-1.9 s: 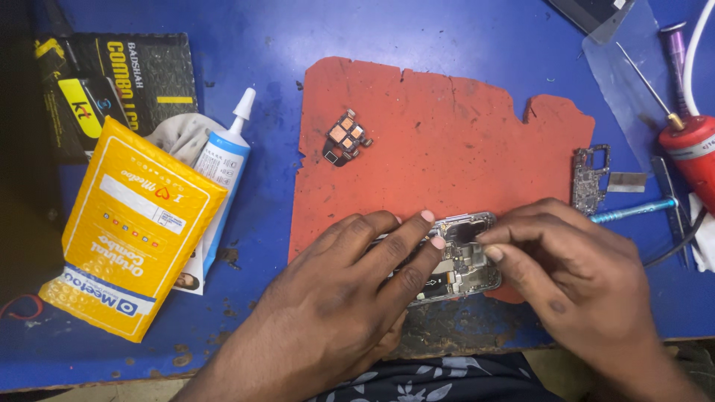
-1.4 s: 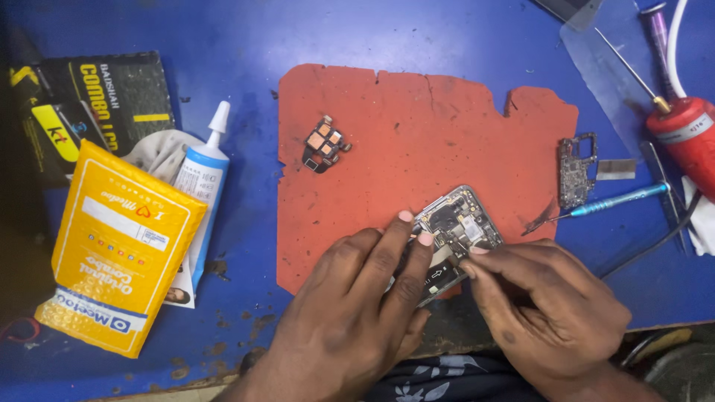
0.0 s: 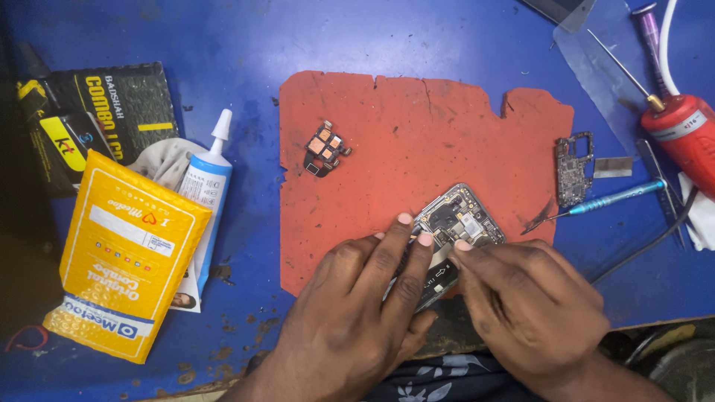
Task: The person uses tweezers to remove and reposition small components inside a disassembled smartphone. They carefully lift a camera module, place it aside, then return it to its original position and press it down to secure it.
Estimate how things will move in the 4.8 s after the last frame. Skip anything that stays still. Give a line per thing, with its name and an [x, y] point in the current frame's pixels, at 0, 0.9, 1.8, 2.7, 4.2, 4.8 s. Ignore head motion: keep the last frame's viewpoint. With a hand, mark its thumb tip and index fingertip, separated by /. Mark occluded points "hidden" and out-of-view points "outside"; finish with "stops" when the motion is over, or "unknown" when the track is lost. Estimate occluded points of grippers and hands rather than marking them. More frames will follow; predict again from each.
disassembled smartphone: [432, 249] [431, 250] [431, 250] [431, 250] [408, 267] [413, 266]
left hand: [428, 316]/[418, 239] [429, 318]/[419, 240] [427, 318]/[419, 239] [428, 316]/[419, 241] [395, 320]/[423, 248] [396, 322]/[421, 251]
right hand: [460, 256]/[470, 244] [463, 255]/[471, 244] [463, 252]/[474, 242] [455, 251]/[463, 239] [468, 261]/[466, 245] [525, 237]/[530, 226]

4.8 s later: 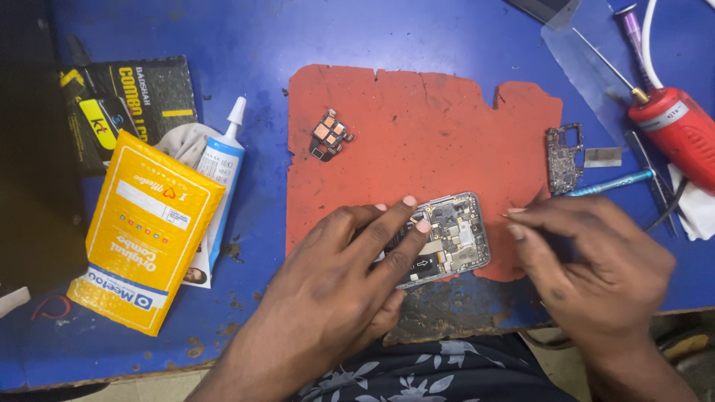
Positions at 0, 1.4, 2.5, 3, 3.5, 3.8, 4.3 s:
black and copper camera module: [330, 135] [340, 136] [459, 182] [488, 190] [461, 233] [456, 238] [456, 242]
left hand: [395, 298]/[418, 228] [341, 157]/[330, 132] [348, 189]/[360, 171] [375, 220]/[384, 196] [404, 284]/[418, 247] [415, 281]/[421, 247] [425, 286]/[430, 245]
right hand: [518, 219]/[523, 208] [507, 246]/[509, 230] [481, 212]/[487, 174] [519, 195]/[512, 159] [488, 236]/[469, 213] [478, 234]/[460, 220] [473, 236]/[462, 224]

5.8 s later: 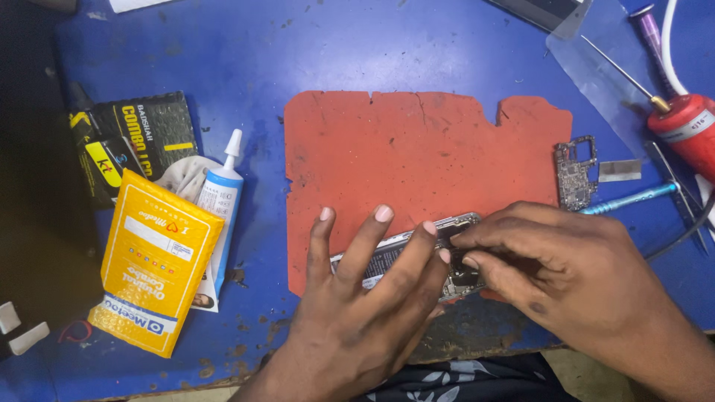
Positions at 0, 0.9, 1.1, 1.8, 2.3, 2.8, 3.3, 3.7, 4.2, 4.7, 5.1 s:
black and copper camera module: [461, 261] [461, 258] [462, 258] [465, 261] [508, 295] [489, 305] [485, 304] [482, 299] [479, 296] [473, 306] [511, 297]
left hand: [429, 305]/[435, 260] [429, 314]/[428, 268] [419, 311]/[419, 268] [414, 308]/[421, 276] [415, 321]/[427, 298] [459, 333]/[463, 325] [460, 330]/[463, 325] [457, 327]/[460, 323] [455, 325]/[461, 319] [455, 331]/[453, 329] [399, 331]/[402, 324]
right hand: [477, 264]/[463, 244] [492, 270]/[476, 245] [487, 279]/[476, 244] [470, 284]/[469, 249] [495, 309]/[521, 308] [480, 324]/[499, 321] [475, 324]/[493, 321] [473, 317]/[488, 315] [471, 315]/[487, 311] [473, 331]/[483, 327] [508, 331]/[515, 318]

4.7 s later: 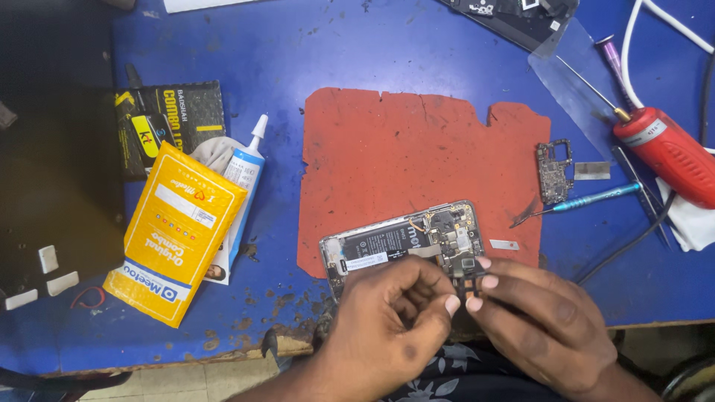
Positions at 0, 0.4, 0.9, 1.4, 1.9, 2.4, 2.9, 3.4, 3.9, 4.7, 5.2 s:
black and copper camera module: [466, 281] [500, 278] [503, 269] [498, 265] [498, 261] [505, 263] [498, 255] [496, 252] [497, 250] [465, 244] [459, 242]
left hand: [449, 305]/[448, 304] [400, 299]/[403, 289] [395, 290]/[400, 262] [399, 293]/[406, 263] [402, 290]/[408, 260] [402, 291]/[408, 261] [401, 289]/[408, 261] [403, 287]/[408, 262] [402, 291]/[408, 261] [410, 291]/[419, 258] [418, 285]/[429, 249]
right hand: [466, 305]/[475, 295] [498, 311]/[504, 294] [518, 317]/[513, 289] [510, 298]/[515, 275] [504, 291]/[516, 273] [513, 287]/[526, 275] [504, 268]/[518, 266] [502, 266]/[514, 263] [501, 270]/[517, 261] [485, 253]/[477, 230] [480, 249]/[468, 225]

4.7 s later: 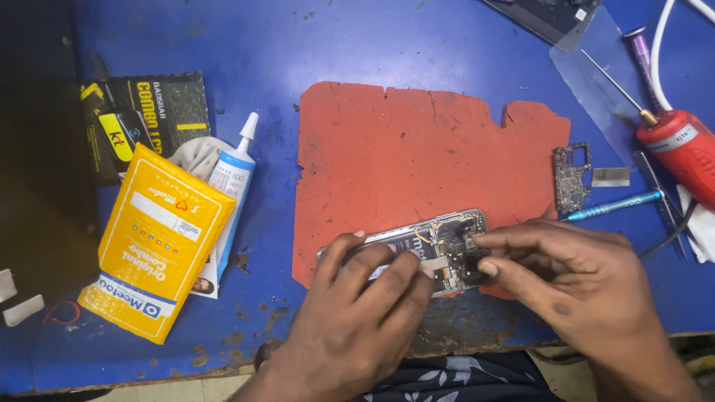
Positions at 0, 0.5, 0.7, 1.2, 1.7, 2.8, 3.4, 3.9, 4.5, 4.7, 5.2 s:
metal tweezers: [664, 204] [664, 204] [664, 204] [664, 204] [664, 204] [664, 204] [675, 218] [682, 226] [541, 297] stops
left hand: [415, 309]/[426, 275] [424, 303]/[437, 264] [426, 304]/[437, 264] [426, 302]/[442, 255] [431, 302]/[444, 256] [427, 308]/[438, 260] [430, 300]/[440, 263] [434, 305]/[441, 256] [436, 306]/[440, 254] [435, 299]/[441, 256] [436, 300]/[440, 259]
right hand: [495, 265]/[486, 239] [489, 260]/[476, 235] [486, 263]/[473, 237] [482, 262]/[474, 238] [478, 264]/[472, 235] [633, 206]/[636, 193] [667, 214]/[668, 218] [665, 237]/[675, 235] [485, 278]/[504, 261] stops

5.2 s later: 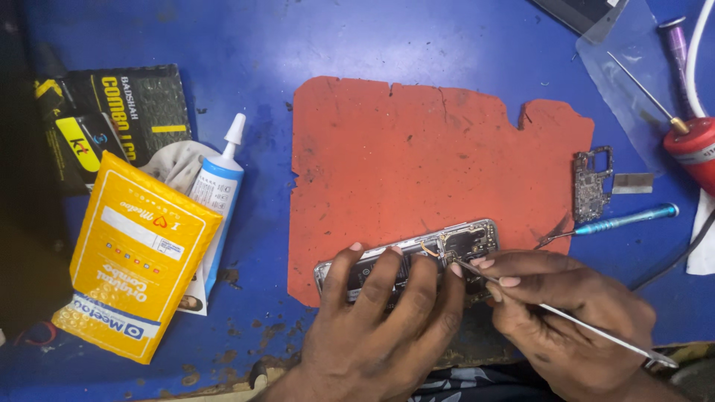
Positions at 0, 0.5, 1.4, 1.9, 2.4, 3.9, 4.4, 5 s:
left hand: [444, 318]/[449, 273] [441, 314]/[445, 277] [440, 322]/[452, 275] [441, 326]/[450, 277] [442, 323]/[449, 276] [452, 259]/[453, 226] stops

